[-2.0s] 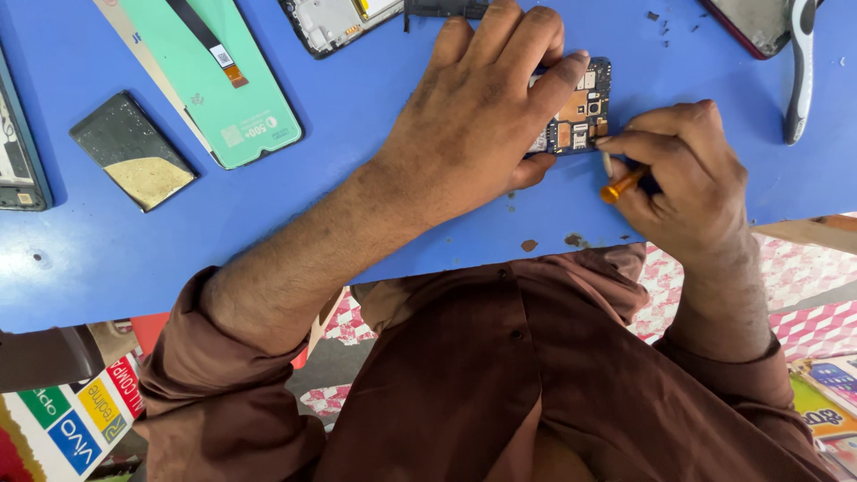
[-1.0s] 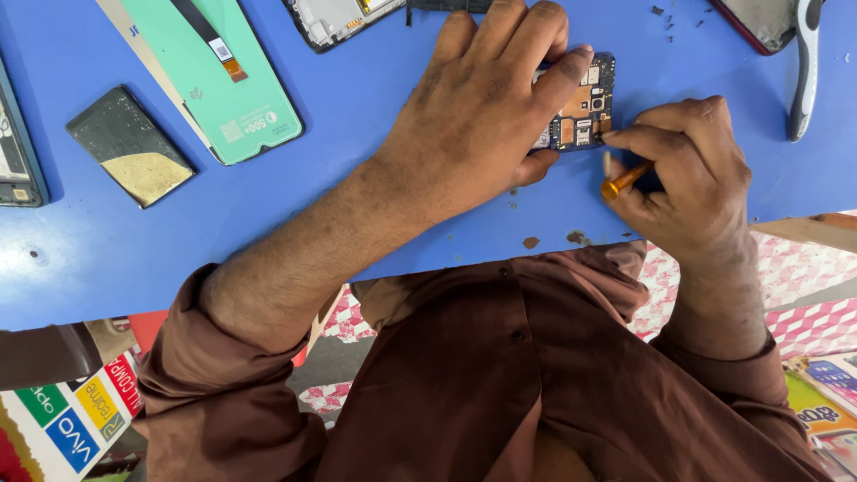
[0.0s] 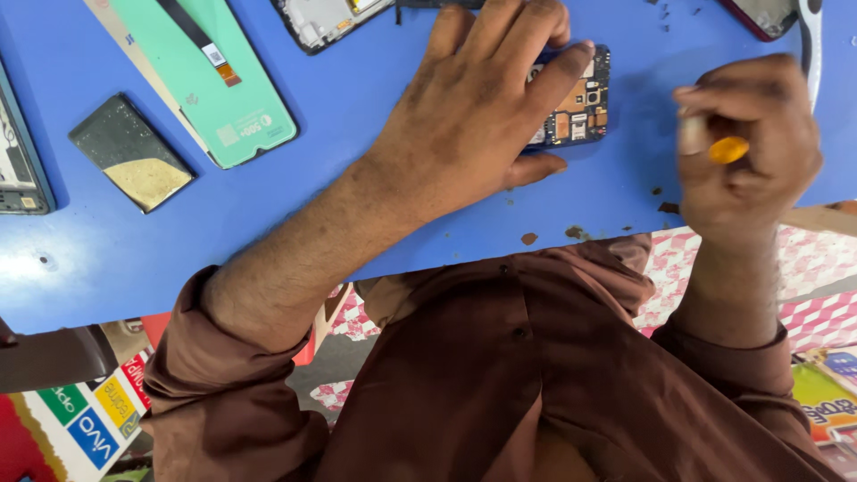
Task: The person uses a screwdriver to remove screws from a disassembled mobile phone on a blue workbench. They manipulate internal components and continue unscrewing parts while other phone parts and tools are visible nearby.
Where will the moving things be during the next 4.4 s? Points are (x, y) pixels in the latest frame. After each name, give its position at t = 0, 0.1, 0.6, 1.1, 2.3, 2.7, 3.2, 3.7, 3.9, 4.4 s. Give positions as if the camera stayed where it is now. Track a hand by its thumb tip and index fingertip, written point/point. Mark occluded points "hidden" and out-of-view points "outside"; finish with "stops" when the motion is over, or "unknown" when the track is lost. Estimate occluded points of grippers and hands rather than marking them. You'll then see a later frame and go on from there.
orange precision screwdriver: (724, 149) (776, 126) (806, 123) (807, 113) (810, 114) (757, 136) (750, 118) (768, 134) (767, 130) (662, 239)
black plastic motherboard cover: (435, 3) (435, 3) (435, 3) (435, 3) (435, 3) (435, 3) (463, 24) (490, 45) (465, 80) (515, 99)
left hand: (555, 160)/(576, 65) (570, 146)/(585, 90) (582, 134)/(573, 138) (591, 133)/(584, 133) (567, 54)/(557, 42) unknown
right hand: (683, 112)/(682, 103) (731, 110)/(713, 95) (785, 104)/(749, 93) (785, 97)/(739, 94) (805, 109)/(747, 98) (807, 148)/(738, 116) (811, 135)/(728, 115) (826, 138)/(721, 125) (824, 138)/(754, 97) (584, 206)/(624, 167)

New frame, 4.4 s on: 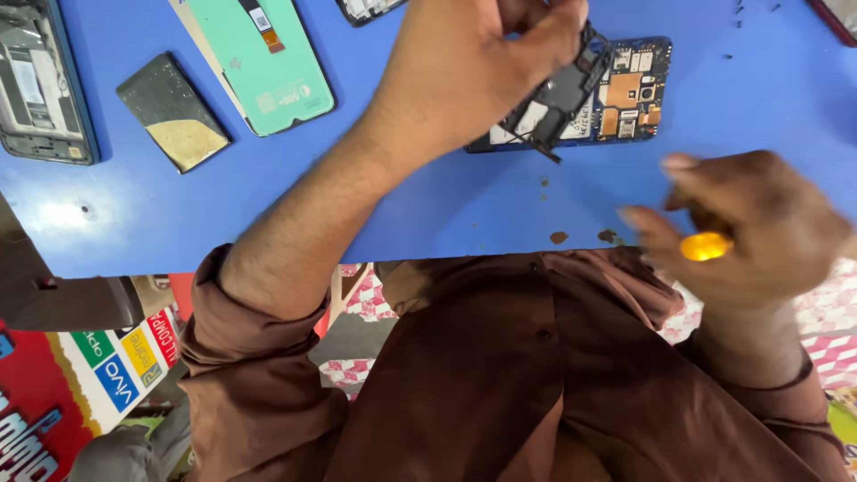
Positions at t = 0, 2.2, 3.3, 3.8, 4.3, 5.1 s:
orange precision screwdriver: (706, 244) (707, 122) (711, 125) (787, 130) (752, 146) (717, 134)
black plastic motherboard cover: (562, 91) (639, 94) (631, 96) (694, 84) (668, 94) (637, 98)
left hand: (582, 15)/(551, 41) (564, 115)/(561, 25) (574, 159)/(595, 40) (573, 155)/(606, 16) (572, 154)/(613, 9) (570, 156)/(606, 33)
right hand: (623, 204)/(671, 165) (623, 160)/(671, 37) (616, 144)/(682, 43) (629, 145)/(706, 30) (628, 153)/(707, 37) (628, 143)/(671, 66)

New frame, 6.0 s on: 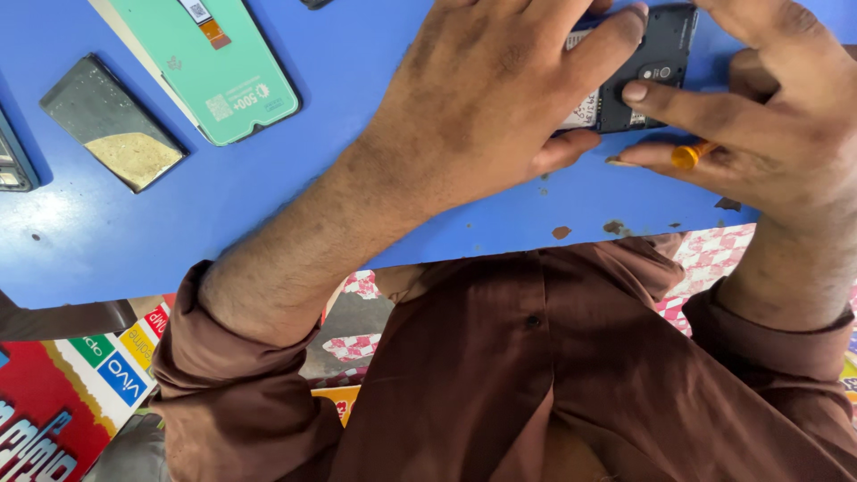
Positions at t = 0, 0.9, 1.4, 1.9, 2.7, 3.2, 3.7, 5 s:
orange precision screwdriver: (699, 151) (713, 150) (682, 126) (682, 141) (720, 145) (718, 187) (676, 185) (719, 173)
opened dark phone with white battery: (578, 78) (580, 76) (580, 76) (577, 74) (565, 73) (568, 69) (558, 66) (582, 77)
black plastic motherboard cover: (647, 67) (645, 64) (640, 73) (636, 69) (632, 64) (636, 65) (623, 64) (646, 75)
right hand: (617, 153)/(650, 85) (637, 136)/(658, 72) (633, 108)/(657, 43) (645, 86)/(657, 39) (728, 82)/(715, 40) (633, 162)/(676, 93) (615, 149)/(662, 105) (642, 140)/(700, 58)

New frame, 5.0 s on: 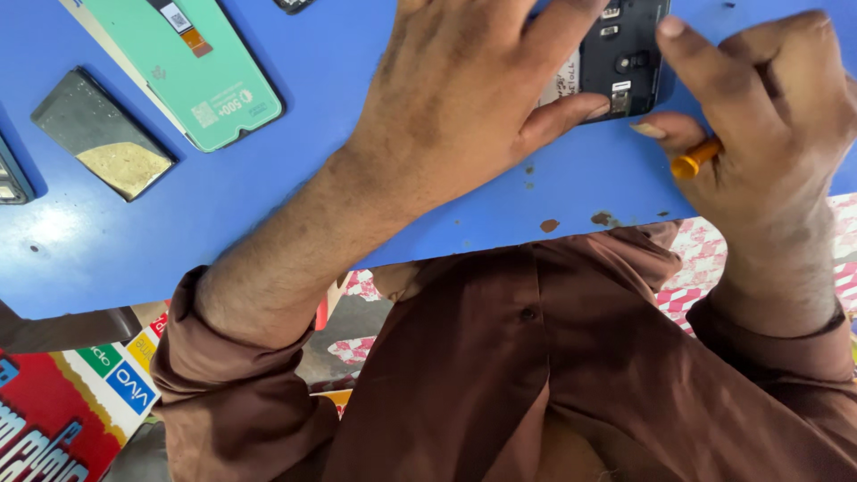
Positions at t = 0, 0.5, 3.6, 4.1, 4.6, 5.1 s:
orange precision screwdriver: (702, 154) (686, 130) (665, 201) (674, 204) (753, 196) (691, 208)
opened dark phone with white battery: (556, 64) (561, 63) hidden hidden hidden (570, 82)
black plastic motherboard cover: (621, 59) (621, 54) (640, 60) (638, 64) (643, 61) (648, 59)
left hand: (592, 113)/outside (555, 100)/(570, 3) unknown
right hand: (624, 125)/(675, 40) (642, 102)/(655, 31) (612, 139)/(620, 142) (611, 149)/(609, 132) (670, 111)/(684, 115) (628, 133)/(656, 159)

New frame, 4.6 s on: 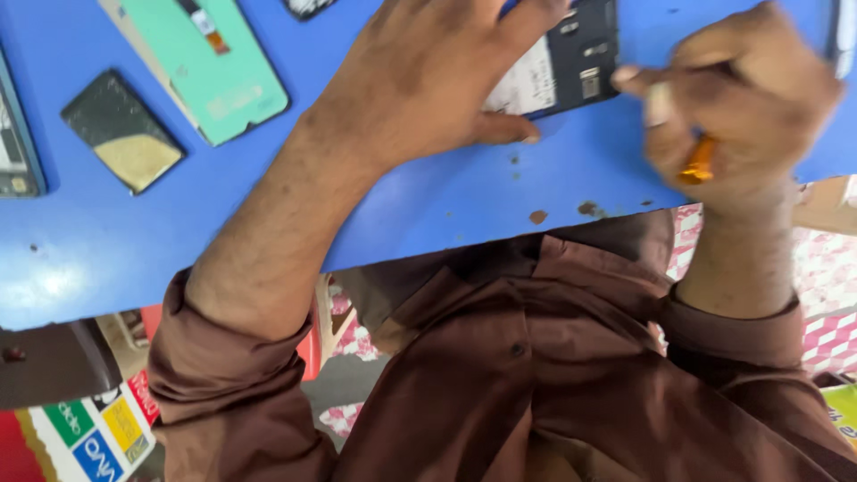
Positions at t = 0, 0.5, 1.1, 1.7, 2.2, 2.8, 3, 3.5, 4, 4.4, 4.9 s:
orange precision screwdriver: (700, 157) (651, 174) (701, 146) (670, 146) (655, 103) (669, 112) (681, 109) outside outside outside outside
black plastic motherboard cover: (597, 49) (595, 49) (583, 45) (580, 63) (584, 57) (586, 54) stops
right hand: (621, 90)/(633, 94) (589, 113)/(616, 133) (672, 100)/(642, 73) (628, 100)/(629, 93) (669, 71)/(639, 33) (667, 61)/(629, 20) (684, 56)/(666, 14) outside outside outside outside

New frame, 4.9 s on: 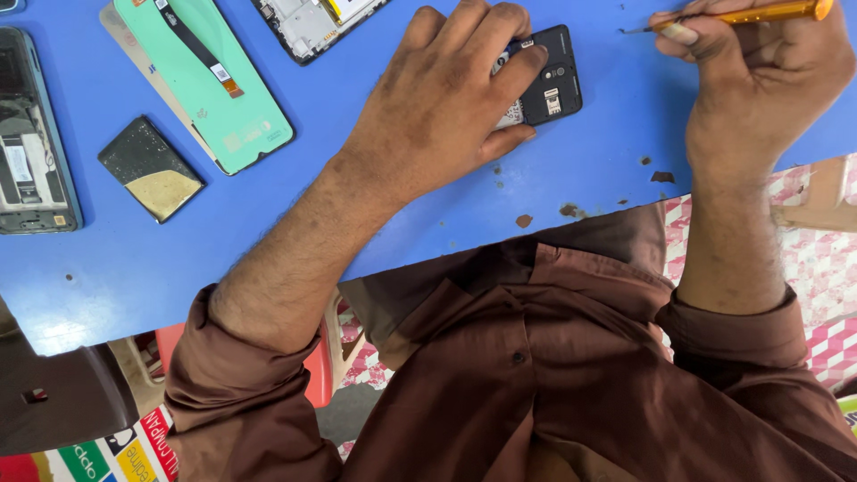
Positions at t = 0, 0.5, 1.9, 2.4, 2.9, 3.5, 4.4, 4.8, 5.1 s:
orange precision screwdriver: (737, 17) (735, 17) (738, 33) (753, 35) (782, 43) (766, 51) (705, 85) stops
left hand: (527, 138)/(526, 56) (527, 139)/(527, 57) (539, 147)/(540, 58) (554, 104)/(554, 73) (631, 55)/(610, 56) (599, 50)/(592, 46) (543, 124)/(537, 121) (571, 118)/(569, 119) (572, 119)/(570, 115)
right hand: (697, 16)/(690, 13) (692, 19)/(692, 14) (699, 29)/(720, 28) (717, 21)/(740, 29) (756, 22)/(764, 33) (734, 48)/(748, 38) (675, 102)/(683, 74) (663, 88)/(686, 67) (672, 85)/(695, 64)

